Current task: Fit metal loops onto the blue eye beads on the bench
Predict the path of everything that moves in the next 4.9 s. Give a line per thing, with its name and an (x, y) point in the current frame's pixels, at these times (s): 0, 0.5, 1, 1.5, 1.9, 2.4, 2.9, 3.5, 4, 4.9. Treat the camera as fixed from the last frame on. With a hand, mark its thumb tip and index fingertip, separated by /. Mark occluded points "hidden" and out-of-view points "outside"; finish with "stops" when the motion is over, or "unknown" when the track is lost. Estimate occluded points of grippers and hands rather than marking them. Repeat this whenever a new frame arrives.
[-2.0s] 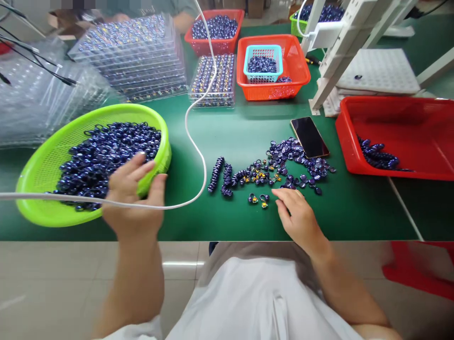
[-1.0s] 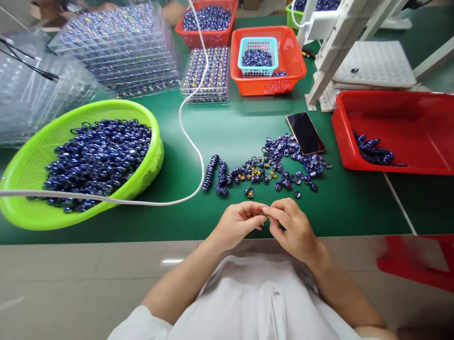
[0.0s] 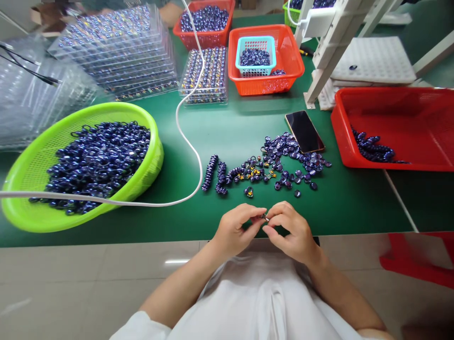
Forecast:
blue bead cap: (222, 192) (222, 192) (226, 192) (250, 204) (260, 203) (263, 210) (264, 215) (265, 219) (261, 211) hidden
left hand: (262, 220)/(269, 213) (258, 231)/(272, 224) (227, 194)/(230, 191) (250, 207)/(249, 203) (259, 207)/(261, 200) (265, 216)/(267, 208) (267, 220)/(268, 212) (267, 225)/(272, 216) (262, 216)/(268, 208) (263, 213)/(266, 214)
right hand: (267, 226)/(271, 230) (268, 225)/(264, 228) (270, 219)/(268, 222) (268, 218)/(264, 218) (268, 220)/(262, 218) (276, 214)/(273, 216) (272, 214)/(273, 218) (269, 217)/(270, 222) (265, 212)/(268, 217) (270, 219)/(266, 218)

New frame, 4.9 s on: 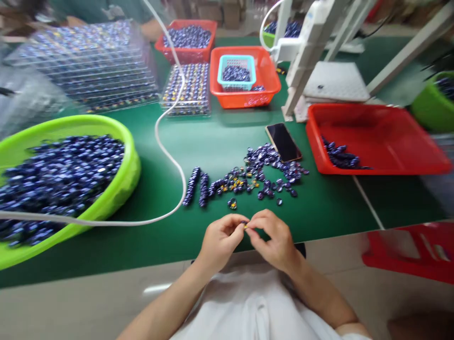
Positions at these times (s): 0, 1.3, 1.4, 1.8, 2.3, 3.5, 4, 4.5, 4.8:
blue and gold eye bead with loop: (245, 228) (243, 237) (244, 238) (251, 238) stops
left hand: (245, 224)/(249, 225) (244, 224)/(248, 225) (245, 224)/(249, 225) (249, 227)/(251, 219) (248, 227)/(248, 224) (247, 232)/(250, 226) (246, 232)/(249, 226) (245, 235)/(251, 230) (248, 232)/(253, 230)
right hand: (251, 230)/(248, 230) (264, 230)/(250, 225) (261, 234)/(246, 235) (258, 233)/(252, 230) (261, 234)/(257, 229) (258, 232)/(252, 230) (256, 231)/(248, 229) (256, 230)/(251, 232) (257, 228)/(253, 232)

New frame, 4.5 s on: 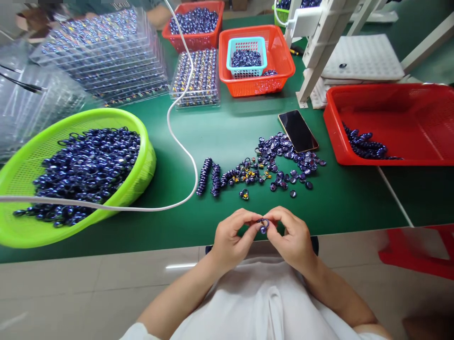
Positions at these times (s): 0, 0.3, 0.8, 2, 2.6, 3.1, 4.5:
blue and gold eye bead with loop: (263, 229) (264, 227) (260, 215) (258, 218) (263, 223) (259, 224) (264, 221)
blue bead cap: (263, 222) (265, 220) (260, 210) (258, 212) (260, 215) (259, 218) hidden
blue bead cap: (293, 194) (293, 194) (293, 193) (260, 214) (261, 217) (261, 219) hidden
left hand: (258, 226)/(264, 222) (261, 223)/(267, 221) (260, 210)/(260, 209) (256, 218)/(259, 209) (256, 222)/(260, 215) (255, 222)/(261, 217) (268, 235)/(263, 206)
right hand: (269, 222)/(265, 224) (270, 219)/(266, 223) (295, 196)/(290, 192) (265, 215)/(263, 213) (263, 217)/(258, 212) (262, 217)/(255, 216) (265, 223)/(261, 221)

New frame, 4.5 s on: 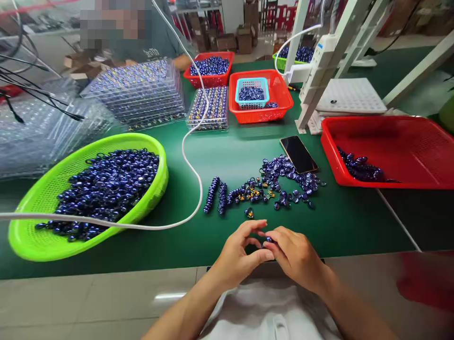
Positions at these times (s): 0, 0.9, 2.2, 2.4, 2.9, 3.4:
blue and gold eye bead with loop: (270, 240) (261, 246) (251, 252) (223, 238) hidden hidden
left hand: (274, 254)/(268, 225) (271, 255)/(272, 239) (253, 246)/(249, 249) (220, 238)/(218, 242) (140, 190)/(130, 176) (138, 202)/(125, 174)
right hand: (270, 243)/(266, 240) (265, 250)/(260, 248) (256, 248)/(248, 237) (249, 258)/(240, 233) (264, 247)/(254, 240) (247, 249)/(233, 250)

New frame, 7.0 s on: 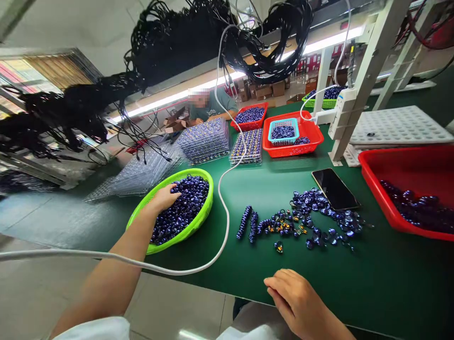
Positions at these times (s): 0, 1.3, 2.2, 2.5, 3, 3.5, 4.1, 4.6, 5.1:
blue and gold eye bead with loop: (279, 247) (279, 247) (279, 247) (279, 252) (288, 266) (295, 271) (300, 274) (289, 278) (291, 275)
left hand: (180, 193)/(179, 185) (188, 235)/(189, 228) (252, 251)/(254, 237) (261, 256)/(264, 243) (287, 272)/(289, 265) (291, 279)/(298, 270) (294, 284)/(301, 279) (280, 280)/(281, 267) (252, 243)/(253, 237)
right hand: (274, 286)/(265, 290) (307, 276)/(297, 267) (296, 255)/(283, 247) (284, 251)/(274, 245) (295, 271)/(292, 264) (295, 274)/(294, 271) (303, 277)/(298, 270) (295, 276)/(297, 286) (296, 275)/(297, 282)

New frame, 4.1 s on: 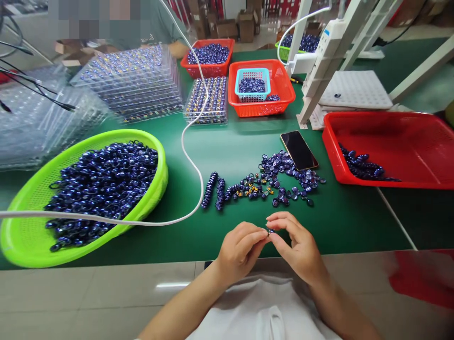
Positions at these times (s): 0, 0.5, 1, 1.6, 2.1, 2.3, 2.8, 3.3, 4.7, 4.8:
blue and gold eye bead with loop: (270, 231) (258, 236) (260, 233) (259, 234) (262, 232) (257, 242) (258, 242) (259, 233) stops
blue bead cap: hidden (218, 207) (218, 209) (221, 215) (237, 219) (249, 227) (255, 231) (258, 232) (253, 227) (252, 227)
left hand: (264, 241)/(272, 237) (250, 240)/(252, 230) (221, 211)/(222, 204) (219, 219)/(226, 210) (235, 224)/(238, 215) (248, 226)/(252, 220) (260, 238)/(264, 226) (259, 237)/(266, 227) (255, 227)/(256, 221) (255, 227)/(256, 222)
right hand: (273, 233)/(268, 229) (265, 234)/(266, 242) (266, 232)/(266, 239) (266, 233)/(265, 239) (268, 234)/(266, 236) (265, 243)/(261, 244) (267, 244)/(263, 246) (265, 233)/(267, 240) (270, 226)/(264, 224) (272, 226)/(267, 225)

